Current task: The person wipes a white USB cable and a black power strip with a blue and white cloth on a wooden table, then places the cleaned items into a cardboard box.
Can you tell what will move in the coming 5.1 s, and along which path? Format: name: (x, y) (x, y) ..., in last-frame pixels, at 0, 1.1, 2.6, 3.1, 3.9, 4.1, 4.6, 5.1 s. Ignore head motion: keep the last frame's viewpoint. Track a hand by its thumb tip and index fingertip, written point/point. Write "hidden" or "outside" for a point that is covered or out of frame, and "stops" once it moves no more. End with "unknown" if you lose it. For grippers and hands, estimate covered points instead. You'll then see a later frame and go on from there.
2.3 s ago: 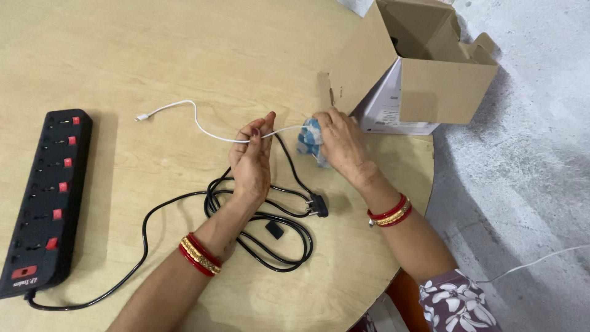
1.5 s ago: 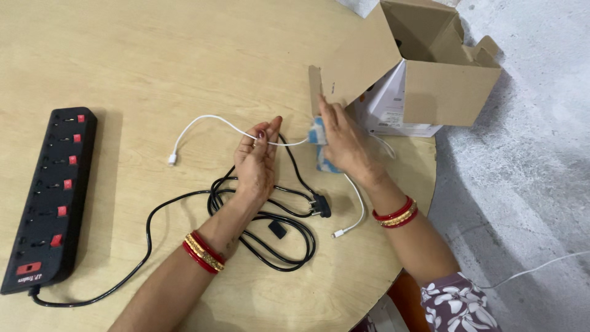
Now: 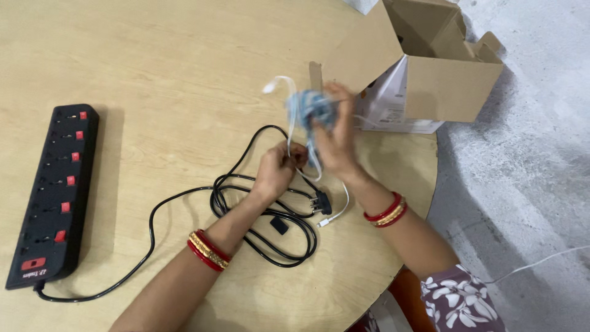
white USB cable: (312, 173) (309, 167) (311, 166) (322, 166) (316, 125) (314, 129) (352, 103) (425, 44)
blue and white cloth: (312, 111) (312, 132) (291, 77) (262, 105) stops
left hand: (293, 160)/(304, 153) (298, 160)/(295, 154) (273, 135)/(285, 137) (284, 147)/(289, 131) (295, 144)/(298, 137) (292, 133)/(298, 122) (339, 133)/(324, 88) (363, 70)/(364, 35)
right hand: (309, 118)/(327, 83) (310, 120)/(330, 81) (293, 91)/(318, 48) (327, 170)/(326, 143) (319, 135)/(309, 119) (316, 135)/(305, 125) (352, 90)/(342, 78) (404, 45)/(404, 22)

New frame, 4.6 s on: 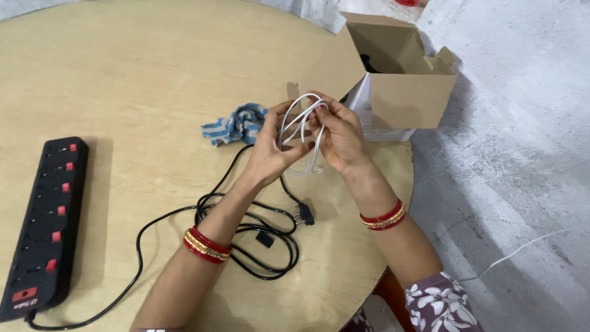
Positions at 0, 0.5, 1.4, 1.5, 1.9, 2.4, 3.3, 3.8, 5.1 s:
white USB cable: (303, 120) (344, 72) (407, 14) (406, 13) (399, 48) (392, 53) (383, 66) stops
left hand: (310, 146)/(293, 105) (328, 87)/(326, 56) (386, 27)/(381, 2) (388, 25)/(382, 3) (384, 35)/(368, 18) (382, 36)/(371, 20) (341, 46)/(338, 24) (291, 83)/(289, 57) (223, 160)/(224, 140)
right hand: (320, 106)/(311, 95) (361, 63)/(359, 43) (417, 10)/outside (412, 12)/outside (399, 41)/(392, 33) (388, 39)/(382, 31) (373, 44)/(371, 24) (321, 85)/(314, 59) (238, 142)/(228, 121)

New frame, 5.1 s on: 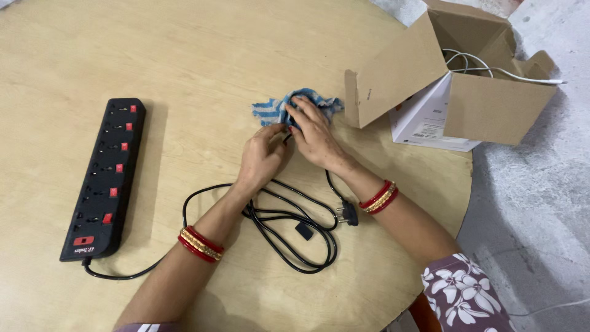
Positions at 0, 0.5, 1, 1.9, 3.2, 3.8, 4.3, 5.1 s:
blue and white cloth: (293, 108) (293, 115) (287, 145) (288, 141) (331, 165) (295, 146) (278, 149) (305, 138)
left hand: (278, 144)/(281, 124) (273, 153)/(274, 139) (271, 148)/(257, 119) (268, 139)/(269, 127) (267, 148)/(253, 118) (280, 153)/(254, 108) (266, 151)/(257, 115) (283, 159)/(280, 132)
right hand: (293, 127)/(287, 104) (297, 130)/(301, 125) (284, 150)/(273, 122) (291, 148)/(282, 117) (343, 161)/(319, 152) (314, 154)/(293, 130) (296, 159)/(278, 144) (315, 148)/(302, 128)

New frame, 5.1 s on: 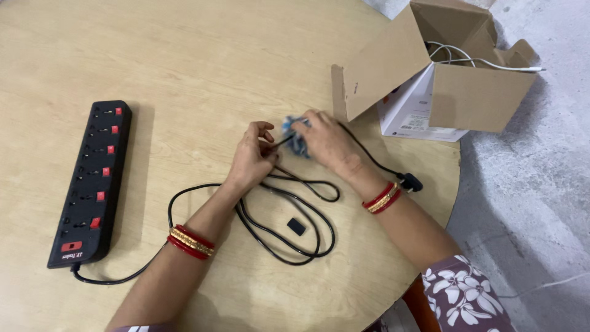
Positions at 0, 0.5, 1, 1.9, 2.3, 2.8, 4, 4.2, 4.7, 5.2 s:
blue and white cloth: (296, 135) (283, 145) (294, 151) (307, 122) (312, 142) (298, 139) (332, 155) (277, 161) (308, 135) (286, 127)
small black rectangular piece: (296, 226) (296, 226) (296, 226) (296, 226) (298, 219) (300, 210) (296, 187) stops
left hand: (275, 155)/(271, 129) (274, 154)/(265, 129) (283, 170)/(281, 158) (305, 176)/(296, 168) (303, 236)/(291, 210) (307, 226)/(313, 208) (256, 151)/(268, 141) (252, 155)/(264, 138) (250, 145)/(255, 125) (251, 148)/(250, 122)
right hand: (307, 144)/(292, 124) (296, 156)/(278, 138) (308, 156)/(287, 145) (314, 138)/(298, 132) (324, 141)/(306, 142) (310, 144)/(291, 142) (321, 159)/(312, 149) (278, 185)/(264, 177) (300, 146)/(295, 132) (294, 144)/(284, 134)

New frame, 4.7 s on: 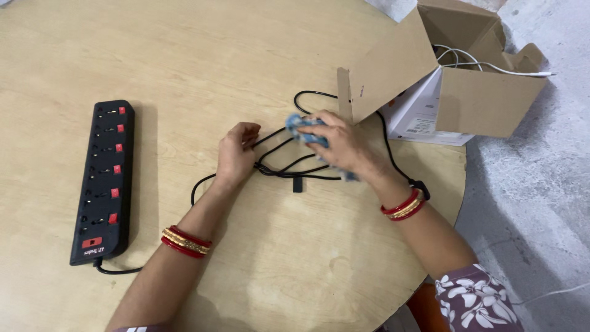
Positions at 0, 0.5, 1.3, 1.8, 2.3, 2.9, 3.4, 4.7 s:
blue and white cloth: (312, 136) (289, 127) (264, 155) (318, 158) (295, 167) (263, 153) (301, 121) (314, 114)
small black rectangular piece: (298, 184) (298, 184) (298, 184) (298, 184) (316, 187) (316, 189) stops
left hand: (253, 145)/(258, 125) (255, 148)/(253, 122) (260, 146)/(254, 127) (252, 144)/(255, 128) (252, 144)/(255, 130) (246, 120)/(253, 120) (273, 154)/(278, 136) (253, 149)/(259, 132)
right hand: (303, 147)/(299, 132) (297, 145)/(287, 134) (280, 175)/(263, 161) (336, 174)/(317, 168) (307, 186)/(293, 180) (269, 179)/(257, 170) (301, 143)/(296, 128) (313, 133)/(307, 115)

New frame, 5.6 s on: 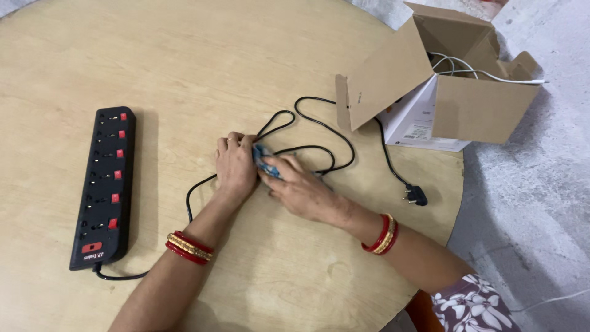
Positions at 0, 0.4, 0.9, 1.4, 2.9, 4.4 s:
blue and white cloth: (265, 161) (307, 126) (276, 140) (309, 123) (298, 128) (324, 130)
black power strip with cord: (105, 187) (115, 184) (117, 182) (118, 178) (134, 160) (163, 161)
left hand: (250, 156)/(254, 136) (260, 152)/(256, 138) (267, 153)/(260, 137) (260, 160)/(263, 138) (281, 166)/(277, 146) (274, 165)/(278, 156)
right hand: (272, 193)/(262, 172) (312, 146)/(304, 133) (293, 164)/(281, 156) (316, 141)/(306, 130) (314, 148)/(297, 132) (331, 141)/(327, 131)

